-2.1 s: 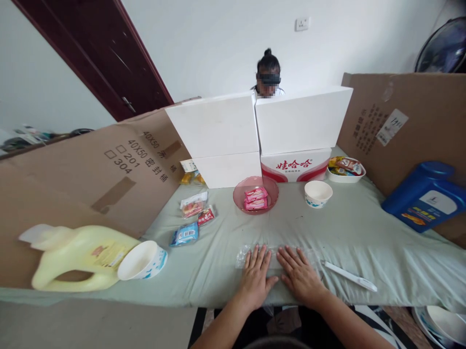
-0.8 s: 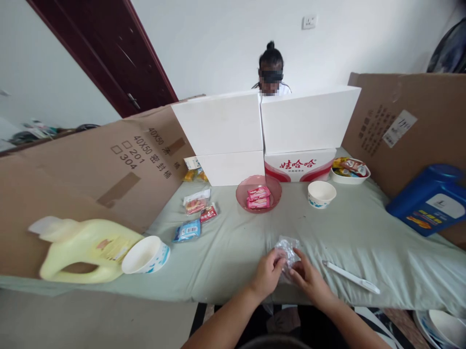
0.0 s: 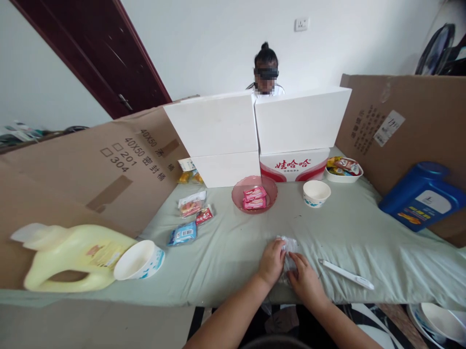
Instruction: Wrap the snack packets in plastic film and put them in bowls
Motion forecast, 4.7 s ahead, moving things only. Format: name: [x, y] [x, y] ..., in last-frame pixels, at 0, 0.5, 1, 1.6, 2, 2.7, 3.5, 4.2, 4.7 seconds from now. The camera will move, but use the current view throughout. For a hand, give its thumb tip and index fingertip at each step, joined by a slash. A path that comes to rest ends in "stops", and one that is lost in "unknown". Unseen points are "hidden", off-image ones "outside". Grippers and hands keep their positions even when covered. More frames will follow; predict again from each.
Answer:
clear plastic film: [288, 256] [287, 256] [289, 256] [281, 249] [280, 242] [284, 244] hidden hidden hidden
clear plastic film: [204, 215] [204, 215] [204, 215] [204, 215] [204, 215] [204, 215] [204, 215] [204, 215] [229, 212]
red and white snack packet: [204, 216] [204, 216] [204, 216] [204, 216] [204, 216] [204, 216] [204, 216] [204, 216] [229, 214]
left hand: [282, 251]/[287, 244] [281, 248]/[284, 244] [287, 262]/[295, 250] [274, 255]/[283, 237] [282, 260]/[286, 256] [283, 262]/[287, 260] [281, 264]/[285, 262] [240, 234]/[241, 222] [228, 214]/[227, 209]
right hand: [293, 272]/[287, 254] [290, 292]/[285, 278] [291, 277]/[286, 280] [284, 238]/[284, 239] [283, 238]/[285, 237] [286, 246]/[283, 238] [312, 190]/[314, 190] [328, 202]/[331, 200] unknown

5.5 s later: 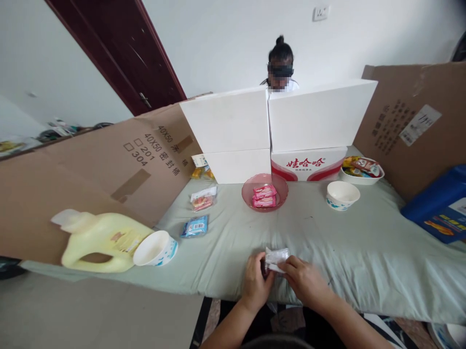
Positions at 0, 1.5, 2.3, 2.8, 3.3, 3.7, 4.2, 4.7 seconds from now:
clear plastic film: [276, 259] [281, 262] [283, 255] [281, 254] [287, 275] [283, 274] stops
red and white snack packet: [276, 260] [283, 265] [285, 264] [284, 267] [288, 270] [266, 210] [261, 198] [261, 198]
left hand: [272, 266]/[267, 255] [245, 260]/[245, 251] [277, 264]/[280, 251] [275, 274]/[282, 257] [286, 279]/[289, 259] [267, 223]/[264, 206] [279, 315]/[288, 288] [270, 297]/[272, 297]
right hand: [289, 271]/[278, 266] [320, 268]/[316, 264] [306, 256]/[295, 245] [307, 265]/[302, 267] [305, 273]/[299, 273] [302, 271]/[294, 255] [304, 271]/[297, 258] [304, 323]/[300, 316]

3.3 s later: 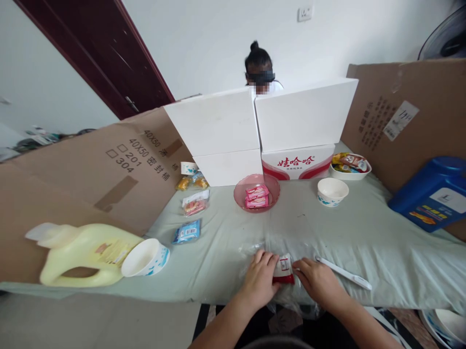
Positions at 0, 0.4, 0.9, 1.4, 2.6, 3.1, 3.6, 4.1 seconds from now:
clear plastic film: [280, 274] [277, 273] [278, 275] [276, 272] [269, 266] [267, 263] [269, 261] [272, 265]
red and white snack packet: [282, 269] [258, 211] [253, 199] stops
left hand: [279, 279]/[282, 259] [259, 224]/[255, 207] [273, 315]/[281, 288] [263, 299]/[266, 298] [237, 251]/[232, 245] [234, 246]/[229, 248] [237, 242]/[237, 243] [247, 239]/[246, 241]
right hand: [298, 271]/[292, 271] [295, 269]/[287, 254] [297, 269]/[290, 257] [297, 322]/[294, 315] [300, 255]/[301, 249] [302, 255]/[299, 248] stops

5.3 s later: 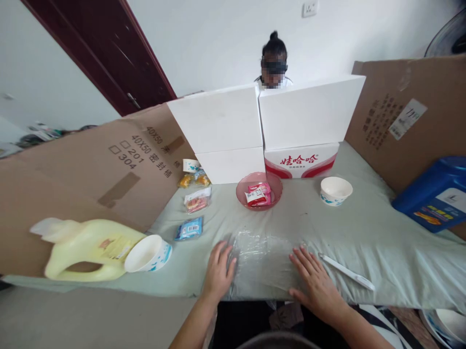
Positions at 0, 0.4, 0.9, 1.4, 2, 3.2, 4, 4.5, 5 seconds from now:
clear plastic film: [265, 262] [274, 269] [277, 261] [281, 261] [280, 260] [292, 283] [285, 259] [283, 257] [284, 264]
left hand: [235, 259]/[233, 248] [242, 294]/[247, 284] [243, 254]/[246, 254] [254, 254]/[258, 247] [278, 273]/[278, 249] [305, 313]/[309, 310] [280, 259]/[277, 249] [280, 256]/[283, 255] [287, 261]/[289, 252]
right hand: [292, 287]/[290, 257] [314, 296]/[307, 296] [311, 256]/[310, 260] [310, 255]/[311, 258] [287, 271]/[284, 251] [313, 278]/[303, 274] [303, 281]/[292, 275] [290, 296]/[283, 283] [289, 285]/[285, 285]

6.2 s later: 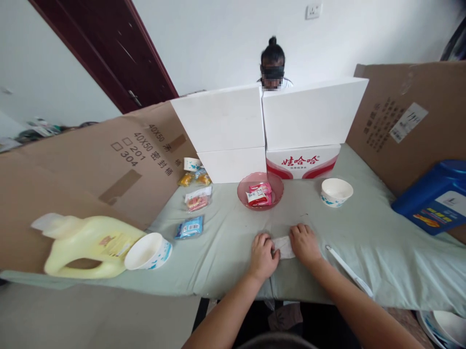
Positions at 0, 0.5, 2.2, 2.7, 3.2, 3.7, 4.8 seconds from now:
blue snack packet: [190, 228] [190, 228] [190, 226] [274, 247] [283, 256] [281, 257] [280, 260]
clear plastic film: [190, 228] [190, 228] [189, 227] [274, 247] [284, 256] [282, 257] [268, 260]
white utility knife: [349, 270] [349, 270] hidden [336, 259] [330, 261] [324, 263] [338, 263]
left hand: [275, 250]/[275, 249] [275, 249]/[275, 243] [203, 227]/[194, 218] [261, 241]/[262, 238] [277, 267]/[280, 259] [271, 261]/[272, 259] [251, 298]/[255, 303]
right hand: [290, 234]/[290, 233] [284, 243]/[283, 244] unknown

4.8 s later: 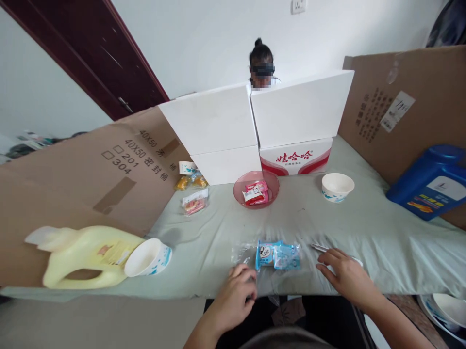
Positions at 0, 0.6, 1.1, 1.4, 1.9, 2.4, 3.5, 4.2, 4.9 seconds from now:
blue snack packet: [278, 256] [284, 252] [253, 208] [265, 188] stops
clear plastic film: [265, 257] [267, 251] [264, 260] [264, 260] [268, 259] [267, 257] [270, 248] [274, 243] [274, 238]
left hand: [252, 295]/[256, 300] [276, 268]/[285, 251] [251, 212]/[252, 205] [264, 194]/[262, 185] [249, 257]/[251, 241] [243, 316]/[247, 286] [272, 258]/[275, 251] [244, 238]/[247, 238] [252, 236]/[254, 229]
right hand: [318, 262]/[317, 264] [299, 273]/[292, 257] [294, 275]/[292, 246] [295, 275]/[293, 246] [295, 275]/[293, 247] [308, 311]/[298, 270] [303, 250]/[299, 236] [300, 235]/[298, 237] [298, 230]/[298, 231]

